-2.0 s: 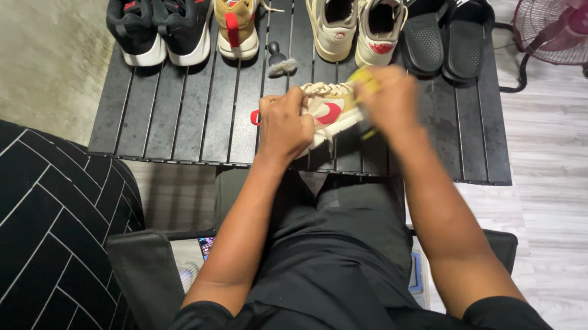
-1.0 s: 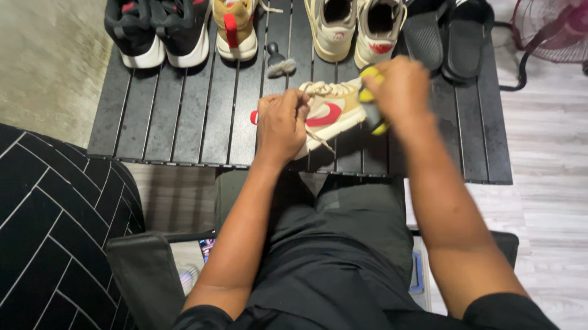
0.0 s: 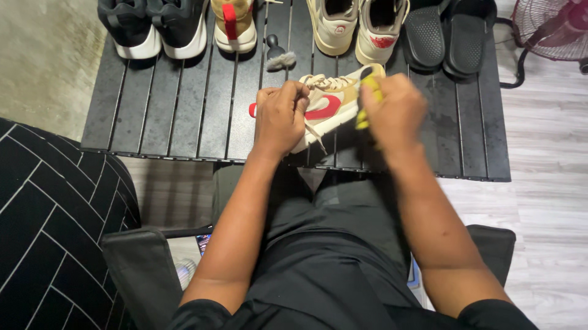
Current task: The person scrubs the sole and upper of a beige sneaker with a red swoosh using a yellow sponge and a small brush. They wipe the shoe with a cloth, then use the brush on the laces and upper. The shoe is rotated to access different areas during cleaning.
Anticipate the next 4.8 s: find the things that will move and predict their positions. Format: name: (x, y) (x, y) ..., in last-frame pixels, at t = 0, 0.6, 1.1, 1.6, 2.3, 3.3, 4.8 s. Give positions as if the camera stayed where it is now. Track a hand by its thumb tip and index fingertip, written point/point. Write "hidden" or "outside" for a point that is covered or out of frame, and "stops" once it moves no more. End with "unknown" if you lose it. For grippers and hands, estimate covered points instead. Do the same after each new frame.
yellow and grey cleaning cloth: (368, 103) (384, 86) (323, 118) (316, 110) (347, 114) (355, 99) (339, 112)
left hand: (306, 100)/(305, 95) (308, 101)/(307, 96) (307, 100)/(308, 95) (299, 103)/(301, 90) (302, 112)/(317, 103) (326, 113)/(318, 85) (314, 102)/(315, 80)
right hand: (355, 99)/(367, 97) (369, 75)/(382, 71) (326, 104)/(339, 98) (314, 103)/(321, 95) (341, 97)/(350, 98) (347, 105)/(361, 107) (343, 111)/(356, 113)

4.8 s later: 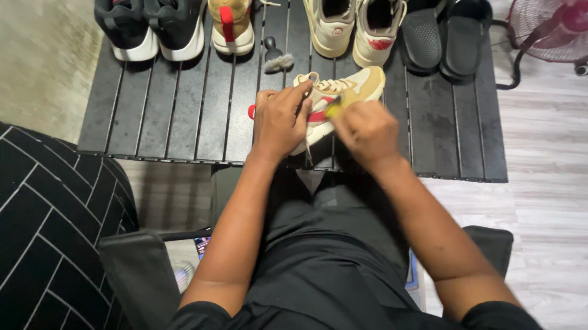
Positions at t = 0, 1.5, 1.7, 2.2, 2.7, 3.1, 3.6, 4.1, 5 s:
yellow and grey cleaning cloth: (336, 112) (310, 107) (345, 100) (325, 114) (379, 84) (374, 72) (374, 66) (374, 79) (341, 94)
left hand: (311, 102)/(312, 80) (306, 107)/(309, 77) (294, 106)/(305, 78) (295, 107)/(311, 76) (300, 105)/(313, 81) (310, 99)/(312, 80) (317, 102)/(313, 85) (318, 101)/(315, 86) (302, 106)/(314, 81)
right hand: (340, 111)/(353, 113) (316, 107)/(324, 107) (333, 102)/(339, 105) (338, 115)/(343, 115) (365, 87)/(371, 96) (368, 74)/(373, 73) (362, 77)/(374, 73) (365, 86)/(375, 82) (330, 100)/(341, 101)

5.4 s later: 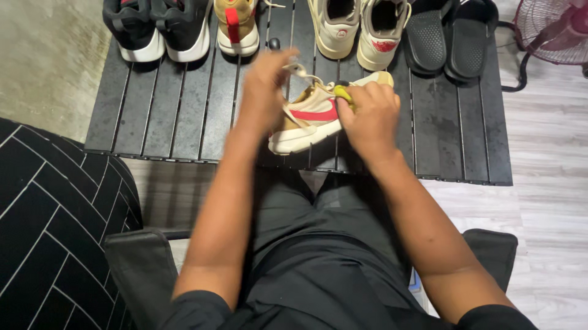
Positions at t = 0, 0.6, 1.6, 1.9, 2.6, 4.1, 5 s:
beige sneaker with red swoosh: (326, 112) (322, 105) (307, 98) (296, 101) (295, 109) stops
yellow and grey cleaning cloth: (344, 94) (312, 111) (319, 118) (307, 103) (292, 109) (279, 85) (255, 96)
left hand: (274, 80)/(297, 49) (313, 140)/(302, 94) (315, 134)/(317, 79) (299, 128)/(301, 99) (283, 109)/(276, 100) (284, 98)/(281, 89) (253, 94)/(257, 82)
right hand: (341, 101)/(347, 92) (319, 109)/(327, 109) (327, 82)/(330, 81) (325, 118)/(331, 89) (319, 138)/(312, 111) (307, 137)/(314, 113) (310, 132)/(315, 117)

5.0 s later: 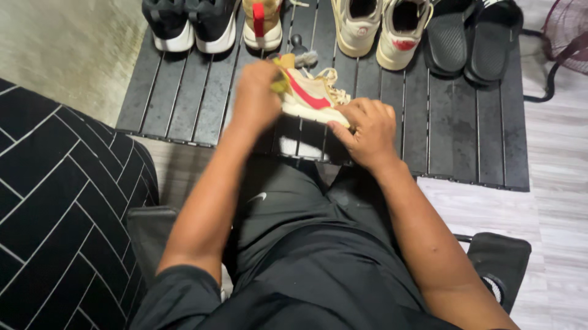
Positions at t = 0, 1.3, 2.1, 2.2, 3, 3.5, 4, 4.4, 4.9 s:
beige sneaker with red swoosh: (318, 99) (312, 94) (318, 93) (317, 93) (318, 92) (316, 91) (316, 90) (317, 89) (320, 58)
yellow and grey cleaning cloth: (278, 86) (277, 85) (297, 73) (289, 67) (305, 102) (275, 89) (319, 103) (279, 82) (234, 92)
left hand: (276, 84)/(282, 72) (284, 80)/(279, 66) (295, 70)/(294, 59) (297, 65)/(289, 57) (298, 104)/(296, 87) (279, 90)/(279, 78) (311, 112)/(310, 92) (279, 88)/(278, 80) (279, 79)/(274, 46)
right hand: (329, 124)/(335, 110) (329, 123)/(337, 107) (329, 125)/(338, 110) (329, 126)/(338, 110) (330, 124)/(338, 108) (331, 125)/(339, 109) (331, 126)/(339, 110) (343, 129)/(341, 105) (381, 96)/(374, 65)

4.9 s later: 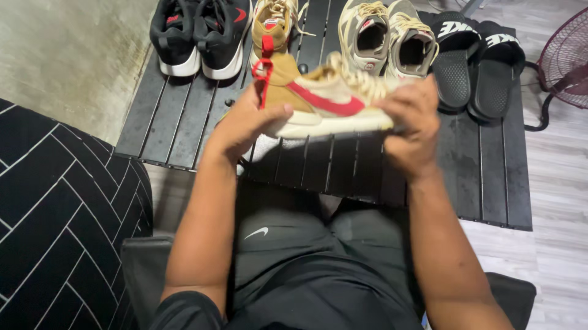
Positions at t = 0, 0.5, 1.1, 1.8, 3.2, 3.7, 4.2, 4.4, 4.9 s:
beige sneaker with red swoosh: (331, 99) (324, 27) (323, 56) stops
beige sneaker with red swoosh: (274, 27) (274, 27) (280, 32) (314, 65) (383, 136) (398, 139) stops
small black-handled brush: hidden hidden (326, 108) (355, 116) (401, 120) (375, 124) (378, 133) (413, 130) (357, 145)
left hand: (284, 107)/(279, 74) (340, 44)/(298, 7) (309, 67)/(287, 24) (274, 82)/(260, 66) (358, 157)/(340, 119) (366, 165)/(342, 113) (365, 167)/(345, 114) (363, 164)/(343, 112) (350, 160)/(336, 105)
right hand: (385, 127)/(378, 98) (301, 113)/(300, 84) (325, 121)/(332, 97) (349, 118)/(356, 110) (389, 122)/(394, 113) (370, 127)/(379, 116) (381, 132)/(391, 121) (394, 135)/(400, 125) (364, 139)/(367, 127)

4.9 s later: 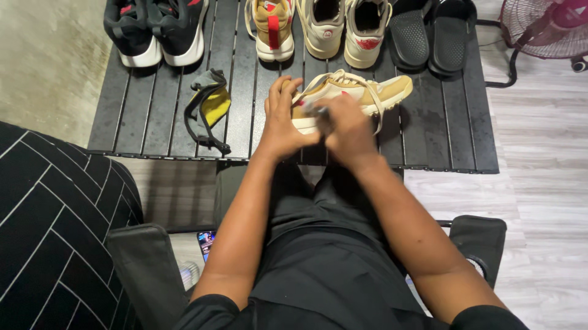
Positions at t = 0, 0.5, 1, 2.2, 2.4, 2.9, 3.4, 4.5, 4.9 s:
small black-handled brush: (317, 113) (320, 86) (341, 74) (302, 111) (320, 85) (317, 91) (282, 90) (298, 116) (333, 86)
left hand: (320, 133)/(298, 79) (319, 131)/(296, 77) (319, 133)/(293, 74) (319, 123)/(279, 73) (318, 125)/(279, 74) (318, 131)/(283, 77) (323, 125)/(261, 78) (319, 121)/(281, 77) (319, 128)/(282, 77)
right hand: (329, 109)/(329, 96) (328, 89)/(337, 78) (334, 82)/(345, 75) (313, 107)/(312, 94) (319, 95)/(320, 83) (316, 104)/(315, 91) (285, 107)/(279, 85) (316, 112)/(315, 101) (326, 99)/(329, 87)

